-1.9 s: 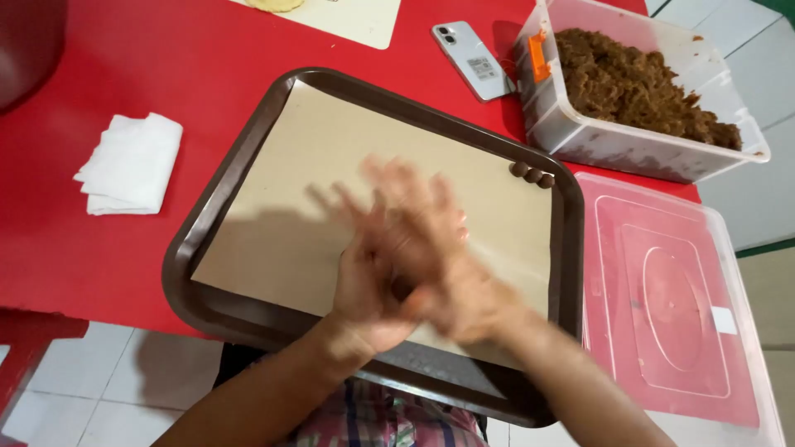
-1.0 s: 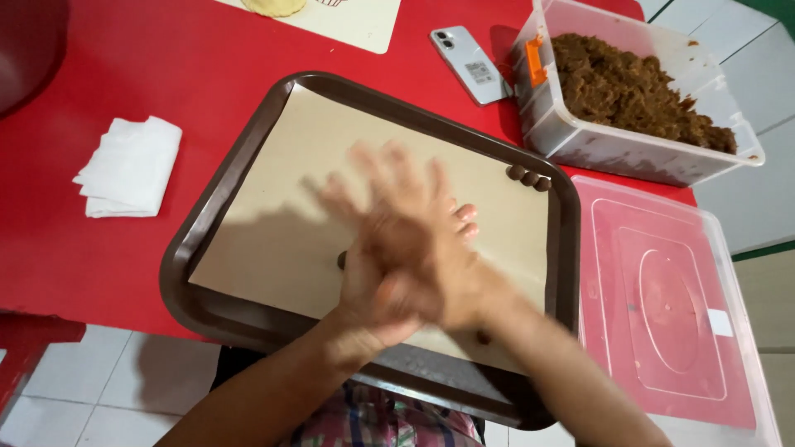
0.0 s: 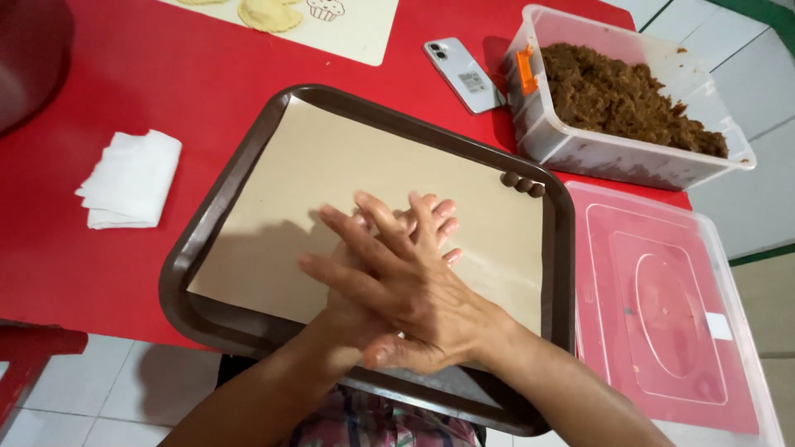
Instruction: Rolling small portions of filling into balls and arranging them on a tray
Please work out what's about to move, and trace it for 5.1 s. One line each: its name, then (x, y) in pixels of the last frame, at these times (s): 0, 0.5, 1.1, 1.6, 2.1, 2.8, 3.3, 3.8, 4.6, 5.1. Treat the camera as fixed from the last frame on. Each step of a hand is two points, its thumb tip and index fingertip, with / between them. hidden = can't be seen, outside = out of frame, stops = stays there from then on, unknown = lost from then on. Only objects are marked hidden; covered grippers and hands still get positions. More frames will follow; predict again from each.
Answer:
brown filling ball: hidden hidden (407, 285) (437, 277) (551, 193) stops
brown filling ball: (340, 264) (340, 264) (340, 264) (340, 264) (340, 264) (340, 264) (337, 267) (406, 258) (439, 259) (443, 266)
left hand: (394, 253)/(421, 200) (388, 217)/(430, 195) (390, 207)/(420, 227) (394, 213)/(451, 215) (326, 204)/(389, 206) (242, 198)/(291, 193) (273, 228)/(301, 220) (396, 277)/(394, 241) (429, 260)/(436, 256) (431, 261)/(448, 265)
right hand: (386, 302)/(346, 213) (382, 291)/(347, 191) (422, 279)/(426, 184) (435, 287)/(428, 262) (554, 204)/(548, 186) (491, 215)/(478, 196) (338, 277)/(328, 267) (415, 270)/(407, 240) (454, 276)/(453, 259) (476, 258)/(466, 245)

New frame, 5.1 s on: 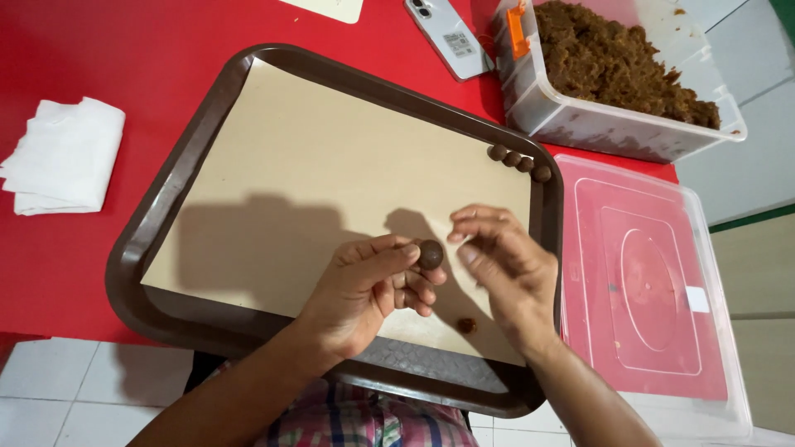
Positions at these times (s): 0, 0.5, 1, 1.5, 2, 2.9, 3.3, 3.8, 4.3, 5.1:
brown filling ball: (429, 255) hidden hidden hidden hidden (397, 276) hidden hidden hidden (486, 143)
left hand: (416, 249)/(434, 253) (386, 242)/(388, 250) (374, 225)/(403, 219) (345, 288)/(335, 196) (356, 227)/(402, 198) (397, 193)/(441, 169) (402, 220)/(423, 199) (403, 195)/(431, 204) (459, 172)/(457, 161) (480, 157)/(484, 129)
right hand: (465, 248)/(454, 232) (354, 342)/(310, 235) (339, 323)/(317, 187) (351, 269)/(334, 168) (345, 306)/(321, 189) (390, 246)/(360, 150) (372, 269)/(345, 172) (404, 229)/(389, 164) (542, 189)/(545, 155) (534, 189)/(533, 168)

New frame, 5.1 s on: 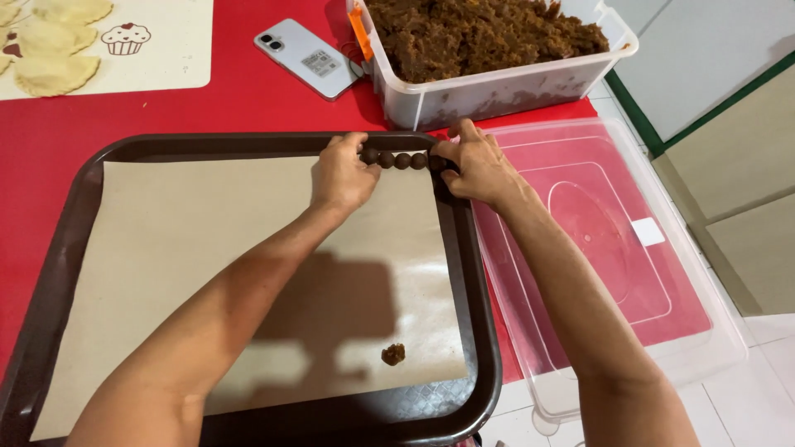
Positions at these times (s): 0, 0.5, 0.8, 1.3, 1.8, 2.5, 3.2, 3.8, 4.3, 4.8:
brown filling ball: (436, 163) (433, 158) (432, 160) (417, 185) (405, 240) (406, 265) (392, 277) (382, 271) (376, 276) (369, 281)
left hand: (373, 170)/(367, 140) (365, 173)/(360, 150) (368, 180)/(365, 162) (387, 189)/(399, 205) (407, 223)/(420, 236) (412, 233)/(426, 243) (410, 234)/(419, 261) (402, 227)/(415, 246) (404, 236)/(411, 264) (405, 232)/(410, 269)
right hand: (446, 178)/(438, 157) (452, 170)/(438, 135) (443, 174)/(433, 144) (423, 200)/(419, 174) (424, 233)/(419, 207) (414, 251)/(409, 238) (415, 259)/(410, 250) (407, 260)/(403, 249) (408, 255)/(404, 251) (408, 263)/(404, 259)

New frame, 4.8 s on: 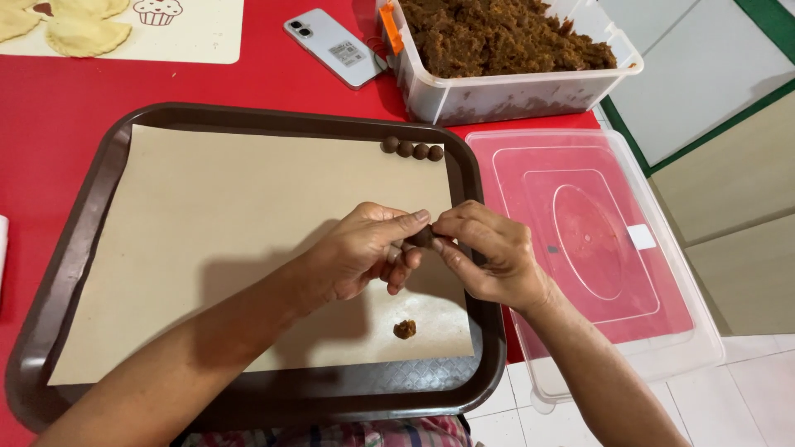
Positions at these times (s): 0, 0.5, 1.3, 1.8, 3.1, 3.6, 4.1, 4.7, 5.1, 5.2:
brown filling ball: (422, 235) (422, 236) (413, 228) (309, 248) (297, 303) (305, 303) (311, 304) (318, 303) (322, 302) (327, 306)
left hand: (429, 213)/(430, 249) (430, 210)/(434, 249) (419, 211)/(425, 237) (303, 210)/(345, 214) (283, 234)/(291, 247) (267, 271)/(324, 223) (255, 233)/(320, 228) (266, 290)/(276, 221) (273, 236)/(350, 221) (286, 237)/(342, 232)
right hand: (434, 239)/(431, 235) (432, 237)/(430, 238) (438, 205)/(435, 199) (471, 78)/(479, 74) (258, 302)/(206, 206) (252, 310)/(198, 246) (397, 294)/(357, 213) (264, 316)/(231, 221) (348, 239)/(325, 180) (329, 294)/(276, 203)

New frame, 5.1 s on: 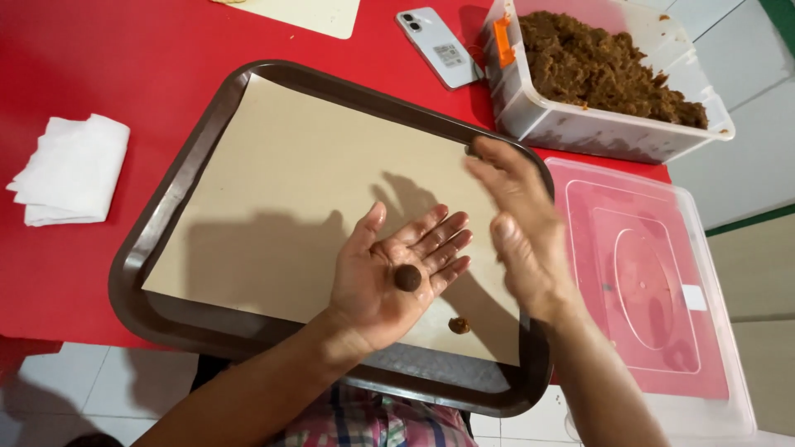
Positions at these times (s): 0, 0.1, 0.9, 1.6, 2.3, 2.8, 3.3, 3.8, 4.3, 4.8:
brown filling ball: (407, 277) (420, 281) (403, 255) (425, 237) (425, 237) (430, 243) (428, 248) (416, 259) (403, 269) (389, 281)
small pinch of brown filling: hidden hidden hidden hidden (575, 91) (447, 236) hidden hidden hidden hidden
left hand: (381, 205)/(449, 209) (395, 208)/(452, 216) (384, 218)/(427, 235) (406, 219)/(435, 221) (405, 219)/(431, 221) (405, 219)/(442, 220) (406, 225)/(436, 227) (378, 201)/(415, 185) (384, 220)/(428, 197) (371, 205)/(391, 226)
right hand: (494, 221)/(464, 164) (451, 268)/(411, 174) (573, 102)/(574, 90) (580, 107)/(572, 104) (581, 77)/(577, 81) (454, 233)/(442, 222) (457, 239)/(438, 224) (372, 280)/(348, 201) (332, 275)/(284, 204) (407, 267)/(355, 158)

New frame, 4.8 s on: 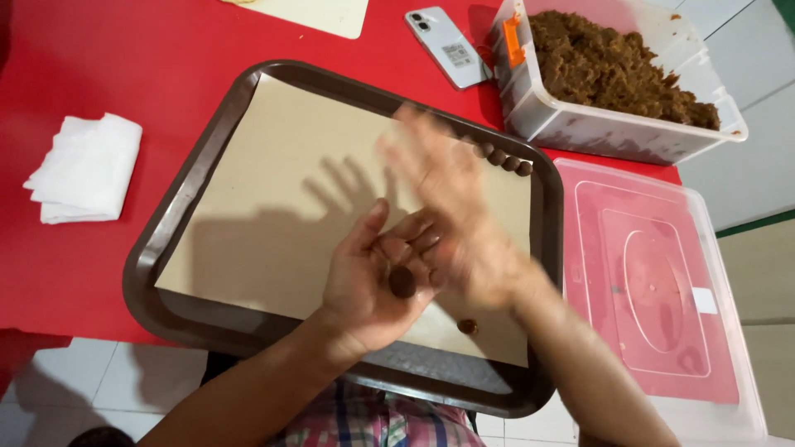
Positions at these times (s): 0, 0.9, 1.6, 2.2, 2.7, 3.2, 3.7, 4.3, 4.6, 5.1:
brown filling ball: (402, 282) (406, 274) hidden hidden hidden (404, 278) (440, 269) (529, 173) (541, 175) (542, 180)
left hand: (384, 207)/(405, 228) (393, 204)/(462, 204) (392, 271)/(375, 225) (403, 212)/(421, 215) (392, 214)/(435, 182) (399, 209)/(454, 211) (395, 215)/(453, 225) (335, 220)/(385, 229) (334, 225)/(379, 235) (335, 236)/(375, 246)
right hand: (422, 269)/(372, 161) (493, 192)/(454, 112) (389, 248)/(376, 165) (378, 308)/(339, 222) (361, 295)/(336, 203) (489, 239)/(458, 161) (439, 273)/(428, 253) (538, 186)/(534, 162) (548, 189)/(541, 156) (547, 193)/(558, 169)

